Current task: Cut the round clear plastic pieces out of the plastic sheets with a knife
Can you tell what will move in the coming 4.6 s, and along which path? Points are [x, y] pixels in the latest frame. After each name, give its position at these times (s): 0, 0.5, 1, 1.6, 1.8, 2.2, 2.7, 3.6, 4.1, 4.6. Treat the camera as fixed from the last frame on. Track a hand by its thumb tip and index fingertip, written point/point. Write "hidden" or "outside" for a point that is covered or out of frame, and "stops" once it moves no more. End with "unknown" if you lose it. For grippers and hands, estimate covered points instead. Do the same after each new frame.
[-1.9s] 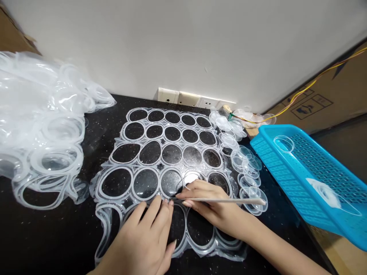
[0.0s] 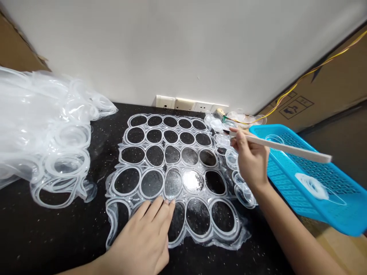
craft knife with long white handle: [278, 146] [234, 150] [237, 170] [228, 188] [232, 180] [234, 175] [200, 169] [188, 191] [186, 236] [179, 231]
bunch of thin clear plastic rings: [225, 141] [197, 164] [197, 163] [198, 161] [198, 161] [189, 160] [180, 169] [165, 185] [166, 182] [161, 179]
left hand: [173, 229]/[176, 204] [165, 241]/[165, 208] [156, 239]/[158, 208] [155, 240]/[157, 208] [155, 238]/[157, 207] [155, 241]/[157, 208] [156, 245]/[157, 211] [159, 246]/[158, 214] [159, 244]/[157, 214] [157, 243]/[157, 212]
right hand: [236, 133]/[227, 130] [216, 146]/[206, 148] [210, 162]/[199, 158] [200, 168]/[199, 167] [204, 163]/[202, 163] [201, 160]/[192, 150] [164, 179]/[166, 181] [157, 199]/[160, 201] [156, 207]/[157, 205] [155, 200]/[153, 199]

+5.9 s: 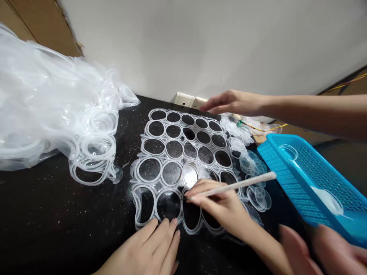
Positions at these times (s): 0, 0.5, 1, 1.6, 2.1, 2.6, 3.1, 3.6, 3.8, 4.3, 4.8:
craft knife with long white handle: [231, 187] [235, 192] [239, 196] [297, 274] hidden outside outside outside outside [294, 238] [323, 248]
bunch of thin clear plastic rings: [194, 186] hidden hidden hidden hidden outside outside outside outside hidden hidden
left hand: [179, 252]/[180, 231] [178, 261]/[180, 243] [187, 267]/[194, 253] [88, 154]/[121, 156] [60, 99]/[85, 108] [50, 94]/[78, 99] [109, 125]/[116, 123] [125, 138]/[125, 129] [122, 138]/[122, 127] [172, 176]/[180, 170] [163, 178]/[175, 175]
right hand: [193, 179]/[189, 187] [153, 208]/[154, 200] [200, 206]/[195, 208] outside unknown

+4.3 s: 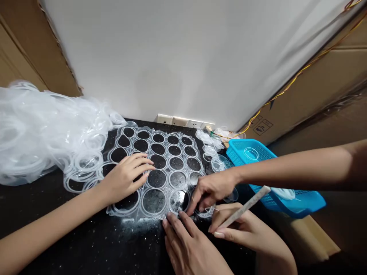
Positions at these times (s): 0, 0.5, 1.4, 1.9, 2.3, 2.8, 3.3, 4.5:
craft knife with long white handle: [239, 212] [241, 207] [246, 196] [246, 196] [248, 190] [251, 179] [207, 187] [206, 231]
bunch of thin clear plastic rings: hidden hidden [219, 197] [218, 196] [216, 188] [212, 176] hidden [195, 200]
left hand: [148, 175]/[155, 171] [141, 177]/[150, 174] [124, 163]/[125, 160] [125, 178]/[125, 178] [127, 179]/[125, 180] [171, 180]/[173, 179] [185, 249]/[186, 236] [196, 243]/[191, 230]
right hand: [164, 252]/[162, 234] [226, 225]/[215, 228] [227, 199]/[219, 202] [226, 202]/[218, 197] unknown

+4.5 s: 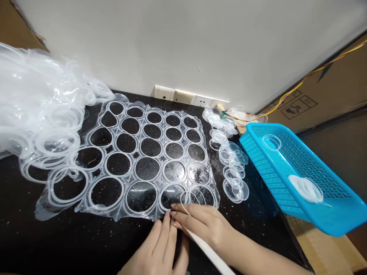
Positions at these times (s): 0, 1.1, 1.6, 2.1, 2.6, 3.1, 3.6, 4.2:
craft knife with long white handle: [204, 247] [287, 166] [256, 155] [258, 156] [240, 159] [210, 174] [211, 176] [212, 197]
bunch of thin clear plastic rings: [193, 201] [233, 153] [225, 166] [229, 170] [213, 163] [190, 171] [191, 169] [181, 169]
left hand: [188, 263]/[185, 238] [177, 260]/[182, 246] unknown
right hand: [181, 225]/[172, 213] [236, 143]/[229, 141] [239, 147]/[229, 147] [245, 146]/[234, 148] [207, 163]/[202, 164] [184, 182]/[179, 181] [183, 185]/[179, 184] [186, 175]/[178, 169]

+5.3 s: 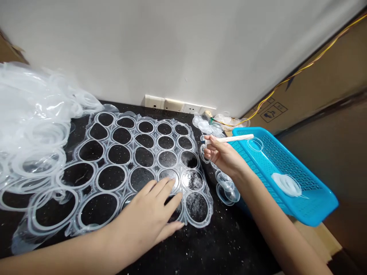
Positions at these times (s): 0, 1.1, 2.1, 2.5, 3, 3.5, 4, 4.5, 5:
craft knife with long white handle: [228, 139] [195, 163] [227, 130] [235, 128] [225, 126] [226, 116] [189, 133] [187, 134] [186, 159]
bunch of thin clear plastic rings: [205, 154] [182, 157] [195, 134] [207, 137] [202, 140] [206, 135] [195, 137] [184, 139] [175, 141]
left hand: [182, 222]/[181, 194] [182, 213]/[180, 184] [179, 220]/[183, 187] [178, 220]/[183, 188] [179, 219]/[183, 187] [177, 179]/[177, 158] [179, 186]/[177, 162] [182, 187]/[179, 163] [182, 184]/[176, 165]
right hand: [210, 137]/[203, 139] [175, 168]/[170, 168] [201, 124]/[196, 122] [214, 118]/[210, 117] [208, 122]/[202, 123] [203, 116]/[197, 121] [172, 143]/[170, 144] [171, 143]/[169, 146] [170, 151]/[165, 148]

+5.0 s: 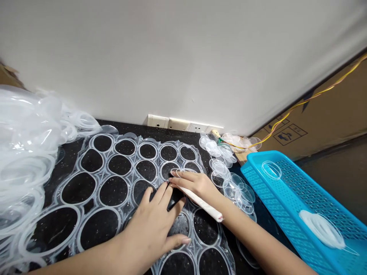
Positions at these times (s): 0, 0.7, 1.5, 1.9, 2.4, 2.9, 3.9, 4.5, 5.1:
craft knife with long white handle: [196, 199] [243, 151] [245, 142] [245, 141] [240, 141] [218, 164] [260, 192] [270, 183] [270, 168]
bunch of thin clear plastic rings: [181, 173] [199, 149] [213, 158] [211, 159] [201, 177] [196, 171] [220, 175] [229, 174] [231, 172]
left hand: [191, 239]/[182, 202] [188, 244]/[187, 200] [184, 240]/[186, 202] [188, 224]/[186, 192] [185, 199]/[182, 173] [182, 197]/[180, 173] [184, 197]/[181, 173] [203, 225]/[194, 195] [208, 241]/[206, 212]
right hand: [175, 189]/[168, 181] [212, 141]/[207, 136] [220, 136]/[213, 136] [222, 136]/[213, 136] [220, 136]/[212, 137] [201, 170]/[194, 175] [224, 172]/[220, 169] [237, 164]/[234, 158] [249, 158]/[231, 159]

